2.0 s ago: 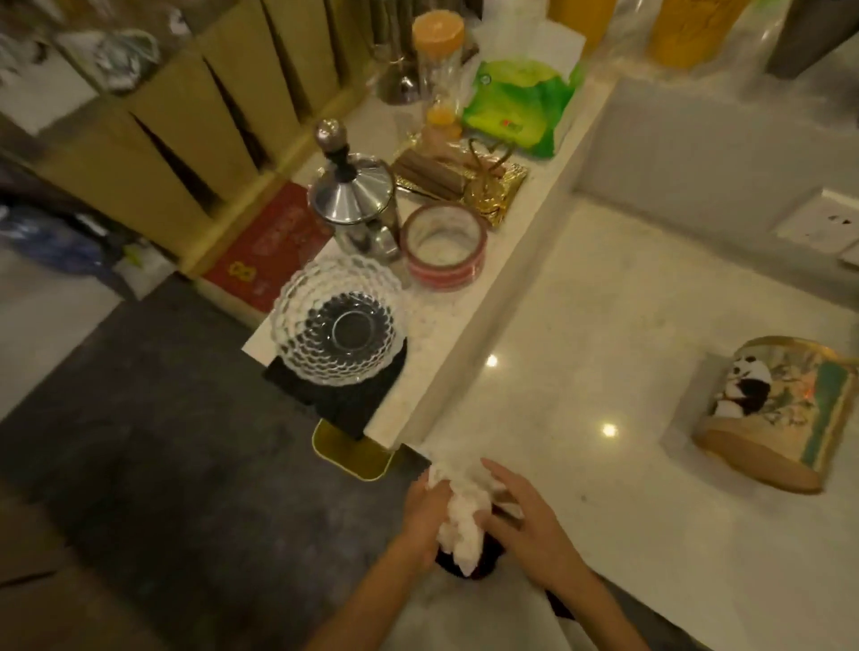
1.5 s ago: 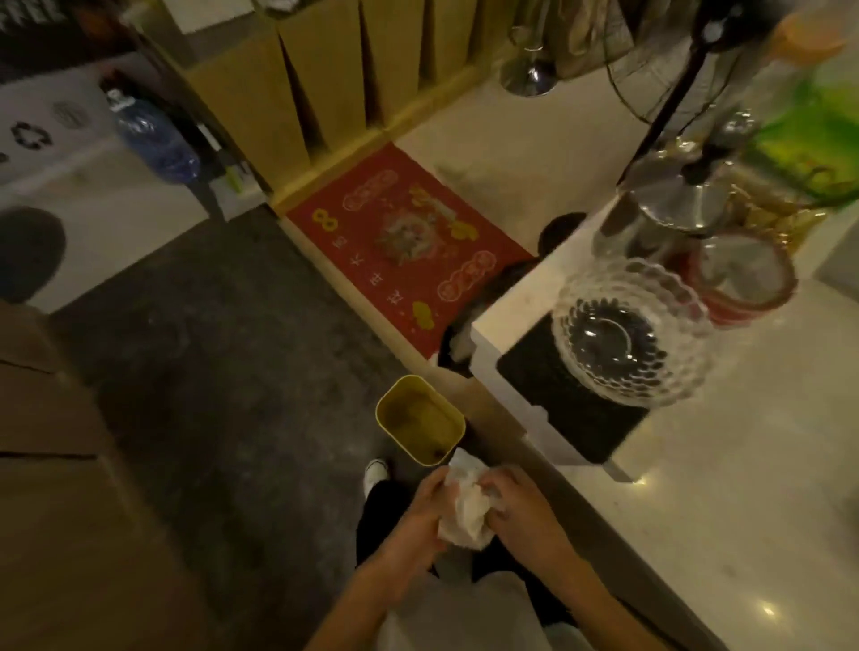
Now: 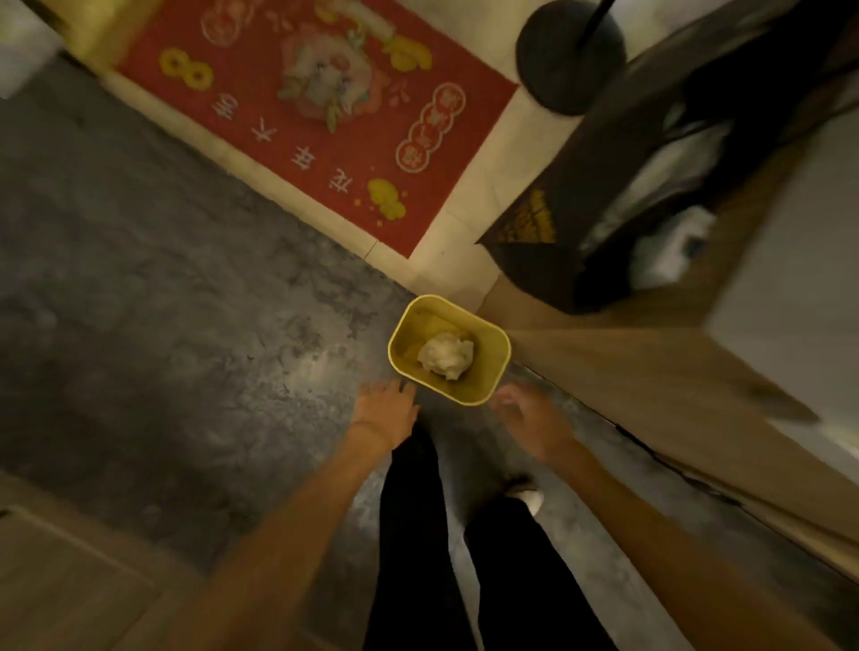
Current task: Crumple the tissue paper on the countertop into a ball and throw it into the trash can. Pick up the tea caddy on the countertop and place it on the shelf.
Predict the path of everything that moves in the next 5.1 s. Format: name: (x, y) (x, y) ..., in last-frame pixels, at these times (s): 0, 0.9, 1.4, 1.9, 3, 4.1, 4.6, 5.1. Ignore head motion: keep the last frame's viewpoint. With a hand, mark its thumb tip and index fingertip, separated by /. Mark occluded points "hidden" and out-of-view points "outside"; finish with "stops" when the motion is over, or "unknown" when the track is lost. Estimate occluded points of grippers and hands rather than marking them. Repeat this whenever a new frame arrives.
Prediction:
left hand: (415, 405)/(409, 384) outside outside outside outside unknown
right hand: (495, 404)/(495, 402) outside outside outside outside unknown

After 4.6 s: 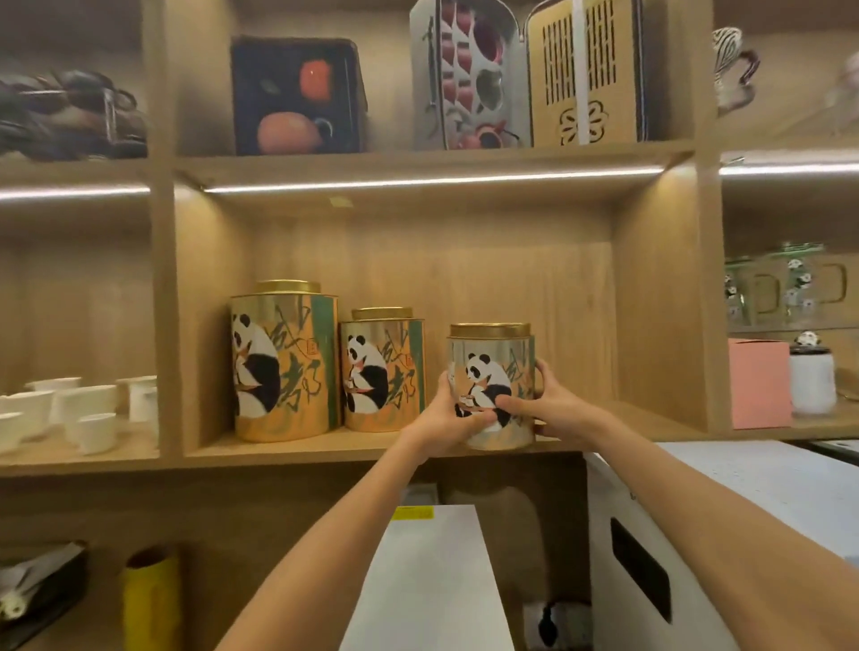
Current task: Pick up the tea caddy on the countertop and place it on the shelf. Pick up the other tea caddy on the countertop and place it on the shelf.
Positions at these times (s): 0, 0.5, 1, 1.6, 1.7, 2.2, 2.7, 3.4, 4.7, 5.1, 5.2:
panda tea caddy with green stripe: (491, 385) (477, 380) (471, 379) stops
left hand: (501, 413)/(450, 366) (485, 401)/(441, 377) (471, 411)/(442, 395) (461, 418)/(451, 397) (459, 422)/(451, 400) (469, 448)/(469, 444) outside unknown
right hand: (493, 407)/(523, 357) (477, 393)/(501, 368) (485, 403)/(502, 383) (485, 418)/(499, 385) (485, 423)/(497, 386) (519, 433)/(524, 431) outside unknown

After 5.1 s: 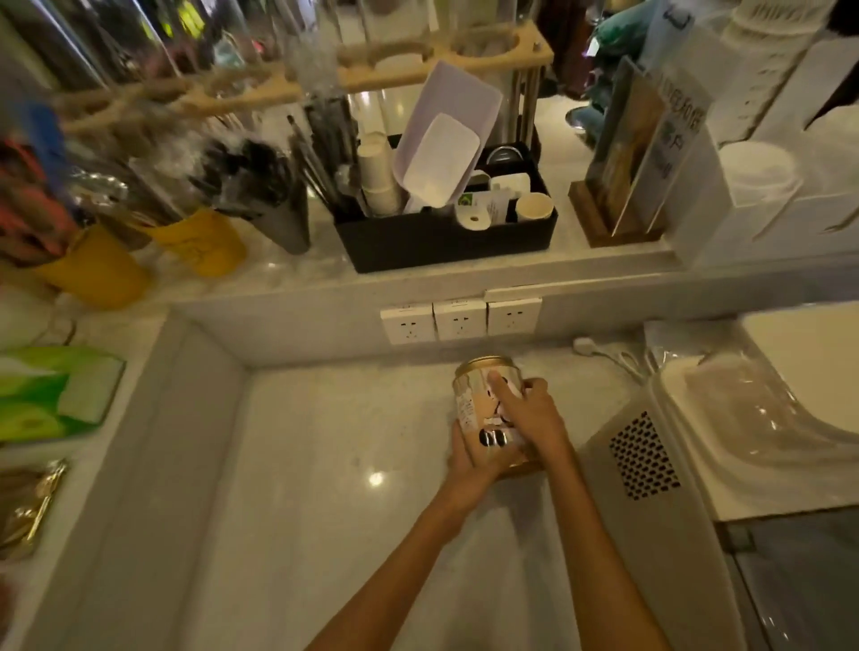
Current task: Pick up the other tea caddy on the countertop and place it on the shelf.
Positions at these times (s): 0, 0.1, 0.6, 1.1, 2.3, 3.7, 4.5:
small panda tea caddy: (494, 415) (453, 493) hidden hidden hidden hidden hidden
left hand: (522, 443)/(466, 409) (483, 494)/(424, 451) outside unknown
right hand: (493, 374)/(519, 386) (460, 411)/(489, 415) outside unknown

